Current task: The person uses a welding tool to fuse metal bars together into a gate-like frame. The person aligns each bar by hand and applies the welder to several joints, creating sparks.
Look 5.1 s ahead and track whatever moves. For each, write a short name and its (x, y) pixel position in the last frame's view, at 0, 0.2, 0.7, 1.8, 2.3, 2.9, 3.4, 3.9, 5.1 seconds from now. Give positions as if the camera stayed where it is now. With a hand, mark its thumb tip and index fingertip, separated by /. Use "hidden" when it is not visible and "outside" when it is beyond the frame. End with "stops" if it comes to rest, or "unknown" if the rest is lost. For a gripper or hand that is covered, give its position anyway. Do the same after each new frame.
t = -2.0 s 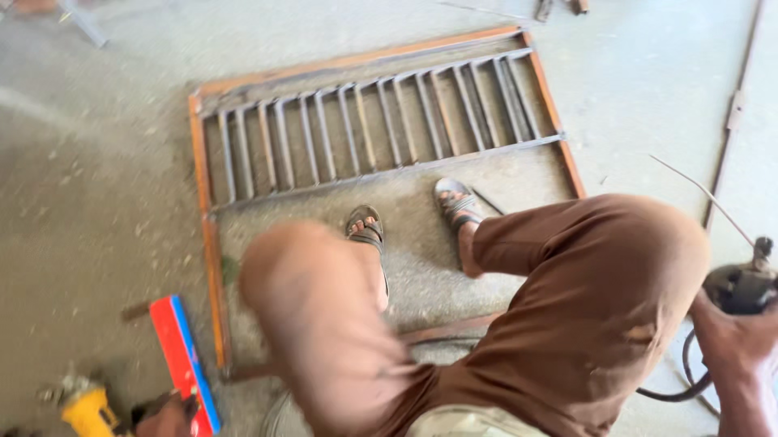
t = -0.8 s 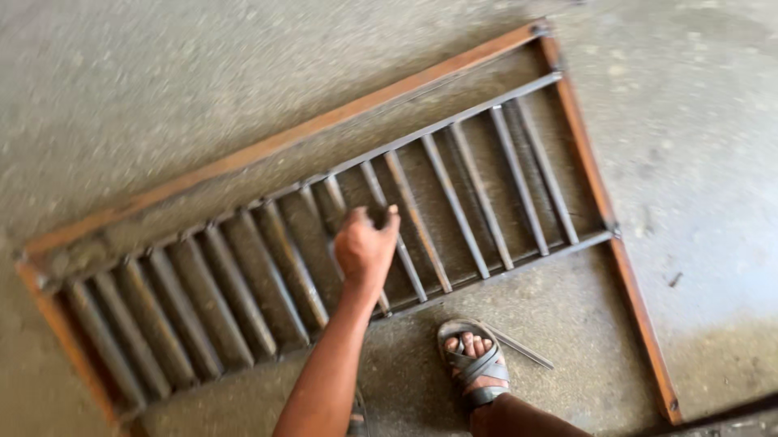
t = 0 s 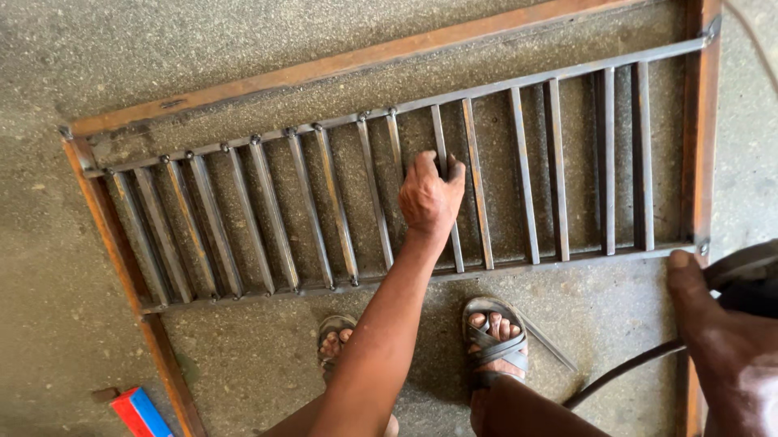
welding electrode holder with rod: (751, 277) (742, 276) (742, 299) outside (777, 233) (776, 233) outside (744, 247) (573, 350)
grey square metal bar: (447, 188) (455, 185) (452, 188) (439, 197) (431, 201) stops
right hand: (684, 273)/(694, 292) (663, 280)/(701, 287) (644, 302)/(680, 311) (710, 250)/(754, 259) (687, 242)/(748, 232) (693, 248)/(726, 261) (709, 256)/(732, 260) (665, 261)/(710, 259) (528, 351)/(577, 288)

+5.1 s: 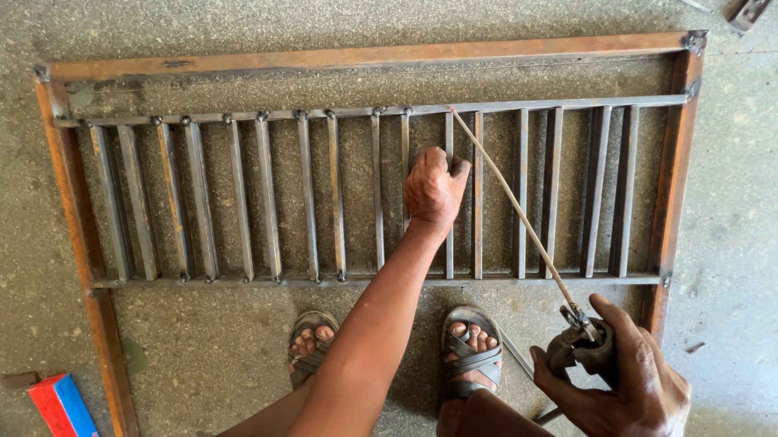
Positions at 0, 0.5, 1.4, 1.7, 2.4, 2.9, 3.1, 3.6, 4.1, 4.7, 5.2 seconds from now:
welding electrode holder with rod: (586, 350) (583, 346) (632, 330) (576, 346) (580, 345) (581, 345) (582, 345) (592, 353) (580, 347) (574, 344) (573, 344)
right hand: (539, 347)/(600, 293) (536, 341)/(601, 291) (570, 329)/(638, 273) (545, 335)/(592, 293) (537, 341)/(595, 289) (542, 341)/(596, 290) (543, 340)/(597, 291) (544, 347)/(609, 301) (540, 343)/(594, 292) stops

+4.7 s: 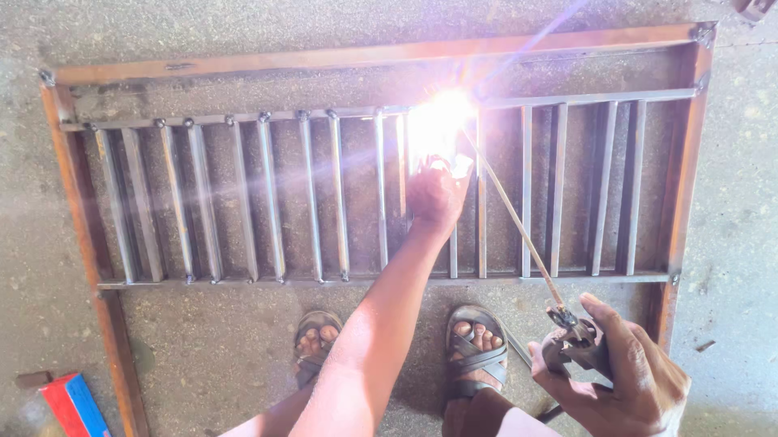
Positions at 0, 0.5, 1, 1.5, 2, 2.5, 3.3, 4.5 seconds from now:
welding electrode holder with rod: (577, 345) (576, 345) (629, 352) (664, 389) (660, 399) (674, 400) outside outside
grey square metal bar: (452, 194) (454, 195) (452, 198) (447, 191) (451, 191) (441, 192) (432, 183) (409, 177)
left hand: (465, 154)/(454, 158) (468, 163)/(450, 157) (463, 163)/(450, 165) (458, 206)/(444, 198) (452, 214)/(442, 173) (449, 209)/(451, 188) (426, 216)/(415, 209) (410, 216)/(406, 214)
right hand: (540, 343)/(595, 291) (538, 341)/(594, 293) (569, 340)/(648, 304) (584, 372)/(688, 353) (582, 376)/(687, 354) (595, 379)/(696, 355) outside outside

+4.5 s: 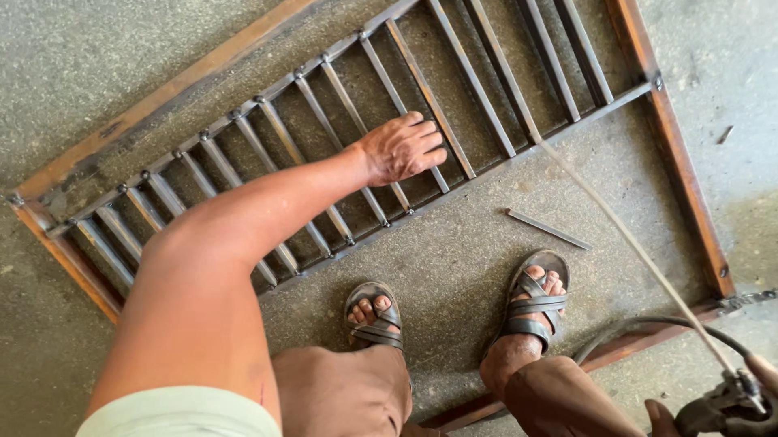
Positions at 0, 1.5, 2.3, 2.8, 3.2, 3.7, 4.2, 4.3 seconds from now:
welding electrode holder with rod: (727, 410) (664, 399) (664, 400) (662, 398) (658, 396) (656, 397) (681, 397) (683, 399)
right hand: (698, 405)/(714, 363) (628, 401)/(666, 338) (653, 394)/(666, 342) (636, 399)/(666, 338) (643, 396)/(664, 343) (648, 399)/(659, 343) (665, 396)/(691, 352) (665, 394)/(692, 351)

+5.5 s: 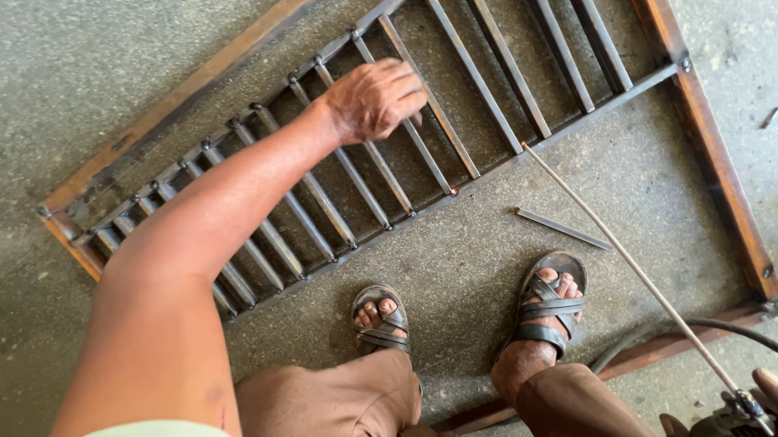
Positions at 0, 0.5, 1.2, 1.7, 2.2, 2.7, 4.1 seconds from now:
welding electrode holder with rod: (742, 419) hidden hidden hidden outside (705, 435) (705, 433)
left hand: (426, 104)/(405, 111) (449, 113)/(428, 126) (464, 149)/(449, 152) (459, 143)/(444, 147) (463, 141)/(439, 151) stops

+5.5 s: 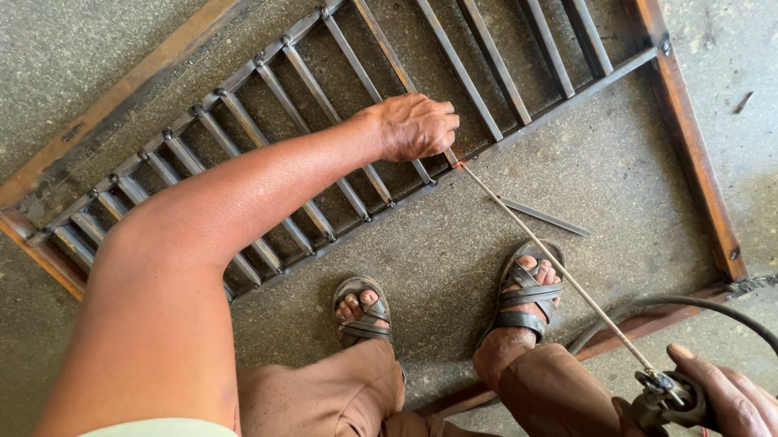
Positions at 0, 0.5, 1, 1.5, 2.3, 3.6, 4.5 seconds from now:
welding electrode holder with rod: (669, 401) (670, 404) (672, 401) (715, 400) (719, 380) (664, 210) (601, 165)
left hand: (442, 134)/(422, 136) (447, 132)/(427, 142) (446, 136)/(421, 143) (443, 131)/(420, 140) (412, 86)/(397, 93) (407, 74)/(396, 78) (410, 79)/(392, 88)
right hand: (656, 399)/(681, 343) (683, 410)/(687, 354) (678, 402)/(684, 348) (729, 380)/(728, 351) (698, 354)/(727, 315) (586, 234)/(666, 164) (542, 197)/(605, 105)

